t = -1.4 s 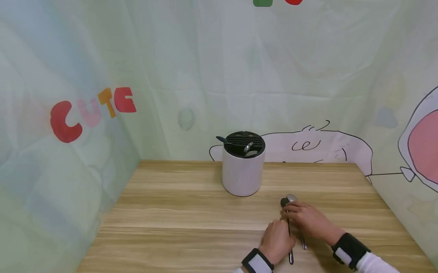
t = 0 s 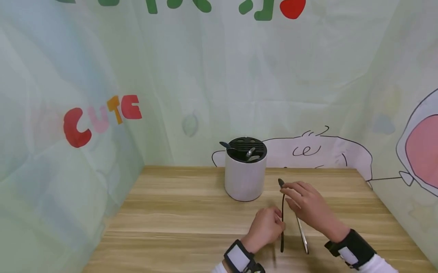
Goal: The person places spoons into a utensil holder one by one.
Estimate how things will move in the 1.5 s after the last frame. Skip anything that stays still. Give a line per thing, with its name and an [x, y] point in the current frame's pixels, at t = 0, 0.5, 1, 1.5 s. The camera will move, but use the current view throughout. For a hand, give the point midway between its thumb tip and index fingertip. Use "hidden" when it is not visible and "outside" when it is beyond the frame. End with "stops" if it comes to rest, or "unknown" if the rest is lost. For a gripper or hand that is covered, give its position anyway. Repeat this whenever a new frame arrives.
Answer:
black long-handled spoon: [283, 215] [279, 199] [277, 202] [281, 198]
left hand: [273, 220] [271, 207] stops
right hand: [273, 194] [278, 178] [266, 182] [271, 183]

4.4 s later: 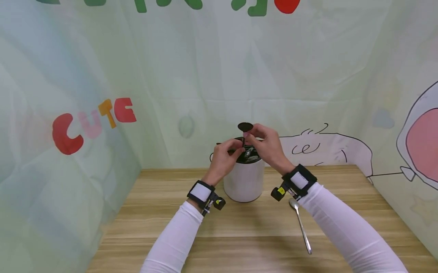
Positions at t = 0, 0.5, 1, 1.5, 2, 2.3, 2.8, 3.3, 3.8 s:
black long-handled spoon: [244, 140] [242, 141] [243, 144] [242, 145] [243, 145] [240, 145] [240, 147] stops
right hand: [237, 135] [235, 137] [235, 141] [235, 143] [236, 144] [234, 145] [233, 148] [236, 152] [238, 151]

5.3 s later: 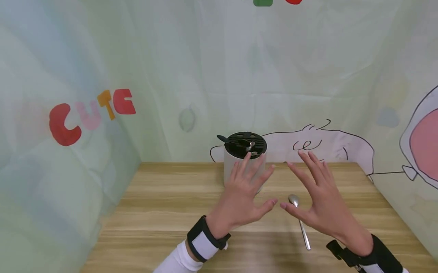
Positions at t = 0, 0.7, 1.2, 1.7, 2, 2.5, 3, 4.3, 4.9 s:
silver long-handled spoon: [301, 222] [301, 222] [301, 222] [301, 221] [297, 221] [291, 227] [287, 215] [272, 188] [267, 183]
left hand: [266, 183] [298, 204] [297, 213] [293, 221] [288, 223] [285, 227] [283, 218] [264, 187] [261, 184]
right hand: [276, 183] [297, 209] [297, 220] [295, 230] [299, 230] [301, 237] [294, 227] [263, 205] [262, 199]

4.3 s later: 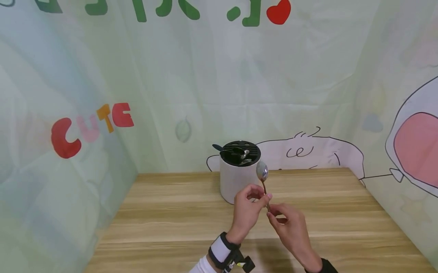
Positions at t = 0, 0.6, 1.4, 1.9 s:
silver long-handled spoon: [265, 191] [260, 186] [261, 176] [258, 156]
left hand: [259, 192] [256, 188] [255, 176] [250, 157]
right hand: [259, 210] [257, 204] [253, 170] [252, 151]

